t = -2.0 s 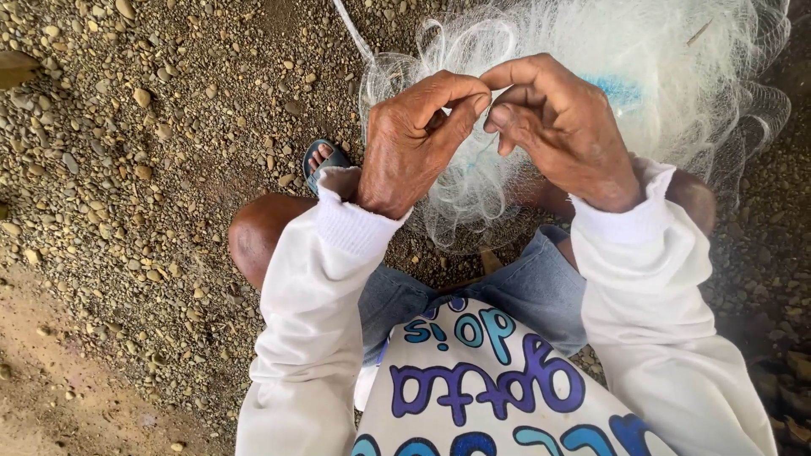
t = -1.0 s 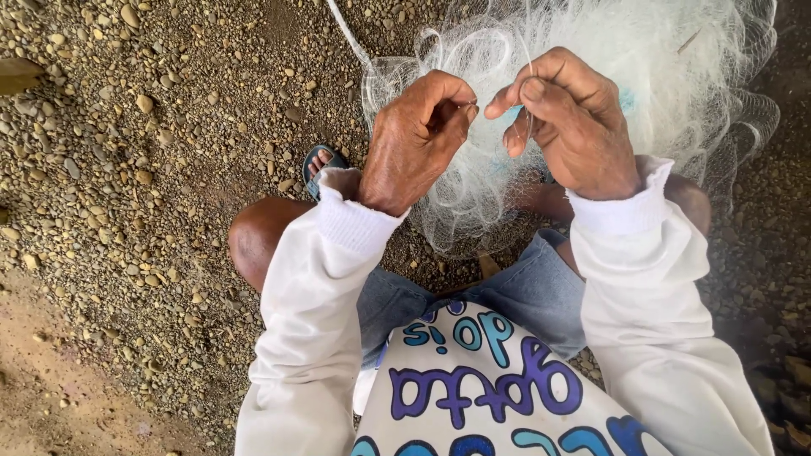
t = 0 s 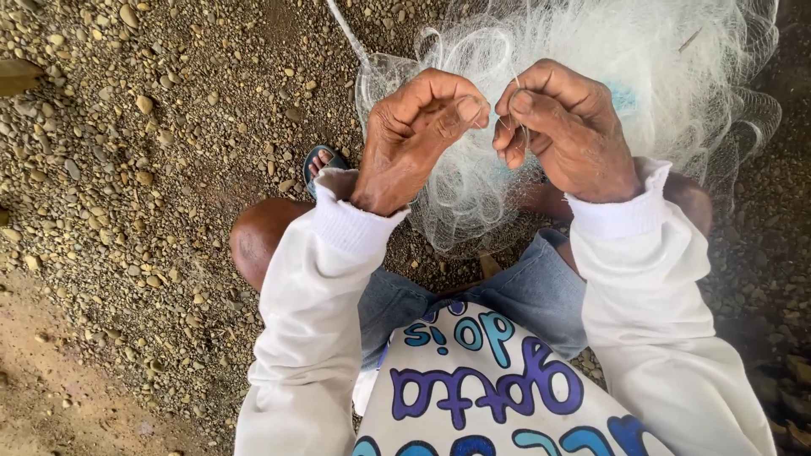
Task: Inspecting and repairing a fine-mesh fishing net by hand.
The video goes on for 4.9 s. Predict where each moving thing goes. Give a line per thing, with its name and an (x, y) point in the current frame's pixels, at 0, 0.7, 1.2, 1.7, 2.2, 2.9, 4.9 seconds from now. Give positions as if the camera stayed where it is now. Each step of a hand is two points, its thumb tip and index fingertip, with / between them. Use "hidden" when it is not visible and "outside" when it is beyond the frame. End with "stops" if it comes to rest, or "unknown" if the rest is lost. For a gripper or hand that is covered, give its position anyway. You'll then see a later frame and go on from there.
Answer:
white fine-mesh fishing net: (589, 104) (610, 100) (607, 100) (608, 102) (601, 99) (590, 103) (575, 119)
thin pale threading line: (517, 84) (534, 79) (534, 79) (548, 72) hidden hidden hidden
left hand: (474, 108)/(481, 108) (485, 115)/(487, 119) (496, 133)/(501, 138) (493, 132)/(491, 139) (481, 113)/(480, 118) (483, 113)/(483, 115) unknown
right hand: (516, 101)/(502, 109) (533, 93)/(528, 87) (537, 84)/(539, 82) (552, 74)/(554, 74) (523, 97)/(528, 71) (500, 132)/(499, 127) (473, 110)/(467, 104)

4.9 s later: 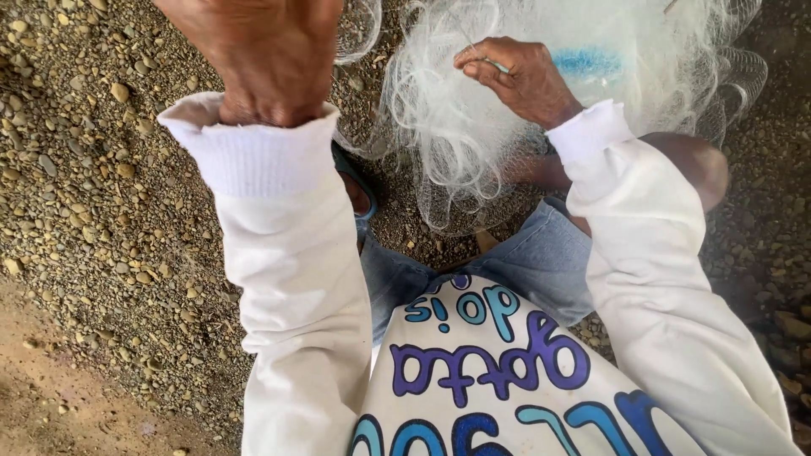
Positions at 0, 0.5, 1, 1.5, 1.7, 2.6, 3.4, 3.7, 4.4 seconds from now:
white fine-mesh fishing net: (570, 73) (576, 78) (592, 56) outside outside (628, 17) (622, 24) (629, 24) (576, 55)
right hand: (467, 71)/(460, 66) (520, 46)/(520, 43) (496, 71)/(492, 73) (535, 66)/(535, 51) (444, 82)/(428, 20) (509, 52)/(484, 10) outside (505, 6)/(505, 1) outside/(683, 4)

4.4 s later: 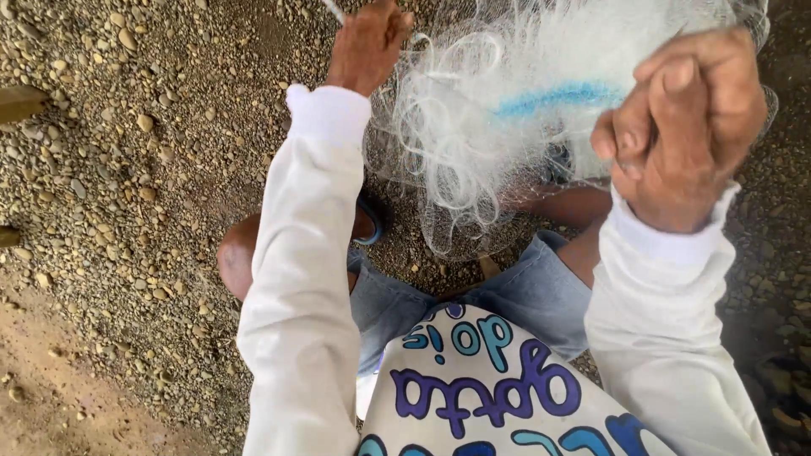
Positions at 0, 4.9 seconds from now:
left hand: (412, 18)/(403, 23) (212, 148)/(211, 159)
right hand: (687, 70)/(652, 72) outside

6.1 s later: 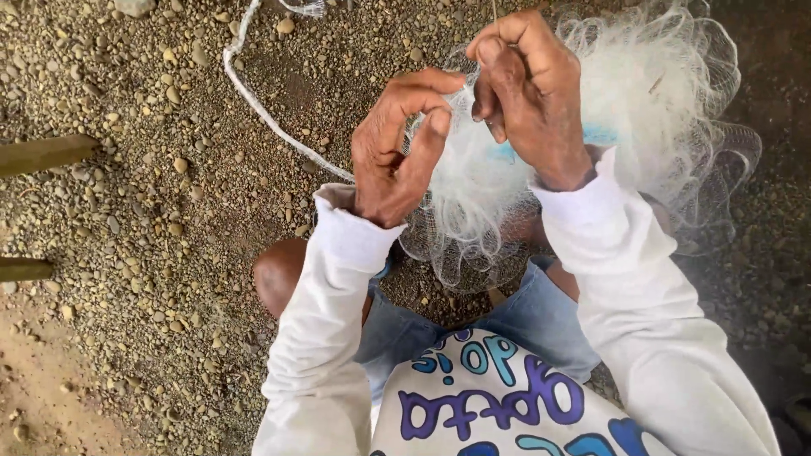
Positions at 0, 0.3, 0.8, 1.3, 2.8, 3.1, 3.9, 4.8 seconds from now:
white fine-mesh fishing net: (583, 137) (570, 135) (558, 130) (546, 130) (548, 126) (560, 126) (548, 122) (552, 125)
thin pale threading line: (494, 18) (490, 14) (489, 24) (482, 23) hidden (463, 42) (443, 52) (464, 34)
left hand: (442, 116)/(449, 113) (404, 87)/(418, 88) (407, 82)/(416, 84) (414, 95)/(424, 88) (426, 126)/(427, 113) (401, 89)/(401, 92) (418, 103)/(426, 107) (434, 124)/(451, 134)
right hand: (487, 44)/(475, 53) (479, 38)/(468, 51) (474, 55)/(462, 50) (483, 50)/(478, 41) outside (467, 64)/(466, 59) (444, 74)/(447, 76) (467, 50)/(460, 64)

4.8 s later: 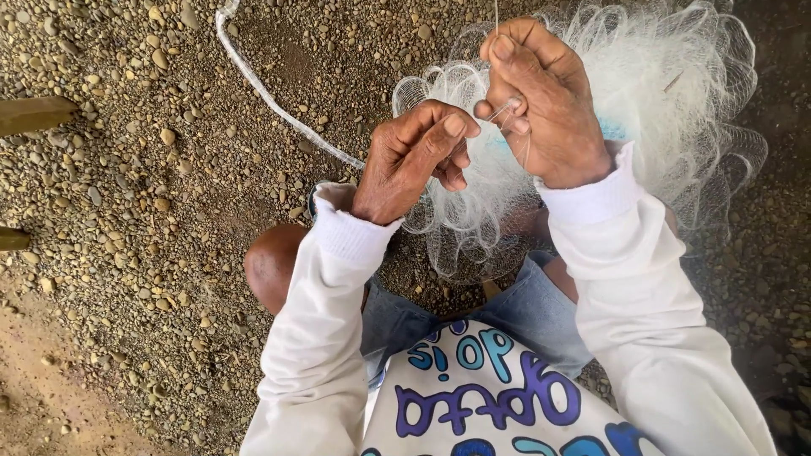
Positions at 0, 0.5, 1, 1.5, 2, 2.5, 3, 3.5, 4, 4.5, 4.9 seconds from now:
white fine-mesh fishing net: (585, 133) (576, 135) (568, 133) (566, 134) (570, 134) (569, 134) (568, 135) (564, 136) stops
thin pale threading line: (497, 25) (475, 51) (457, 70) (450, 62) (440, 63) (441, 64) (448, 67) (456, 62) (475, 53) (467, 62) (499, 47)
left hand: (456, 123)/(472, 134) (450, 126)/(457, 130) (443, 116)/(443, 130) (436, 115)/(439, 114) (420, 101)/(429, 109) (421, 101)/(430, 114) (414, 104)/(419, 105) (417, 114)/(418, 104) (414, 113)/(421, 107) (430, 119)/(432, 118) (425, 113)/(428, 115)
right hand: (499, 43)/(488, 58) (481, 70)/(474, 80) (465, 89)/(460, 98) (459, 79)/(451, 89) (450, 81)/(444, 91) (452, 82)/(451, 90) (459, 84)/(455, 88) (464, 85)/(455, 87) (476, 74)/(466, 69) (477, 82)/(471, 75) (500, 68)/(493, 63)

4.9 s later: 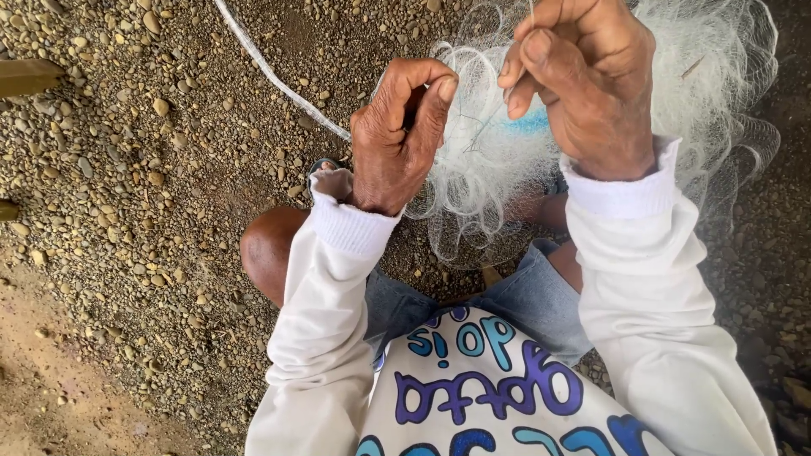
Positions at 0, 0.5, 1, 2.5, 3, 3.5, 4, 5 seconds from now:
thin pale threading line: (531, 15) hidden hidden (558, 28) (568, 35) (579, 43) (589, 50) (496, 78)
left hand: (446, 86)/(448, 89) (445, 83)/(450, 86) (441, 83)/(435, 80) (472, 107)/(469, 104) (472, 108)/(475, 111) (457, 120)/(463, 118) (476, 137)/(475, 132) (447, 70)/(449, 78)
right hand: (532, 38)/(522, 34) (495, 97)/(497, 80) (457, 142)/(467, 136) outside (592, 19)/(576, 17) (606, 13)/outside (623, 17)/(598, 27) (512, 60)/(504, 57)

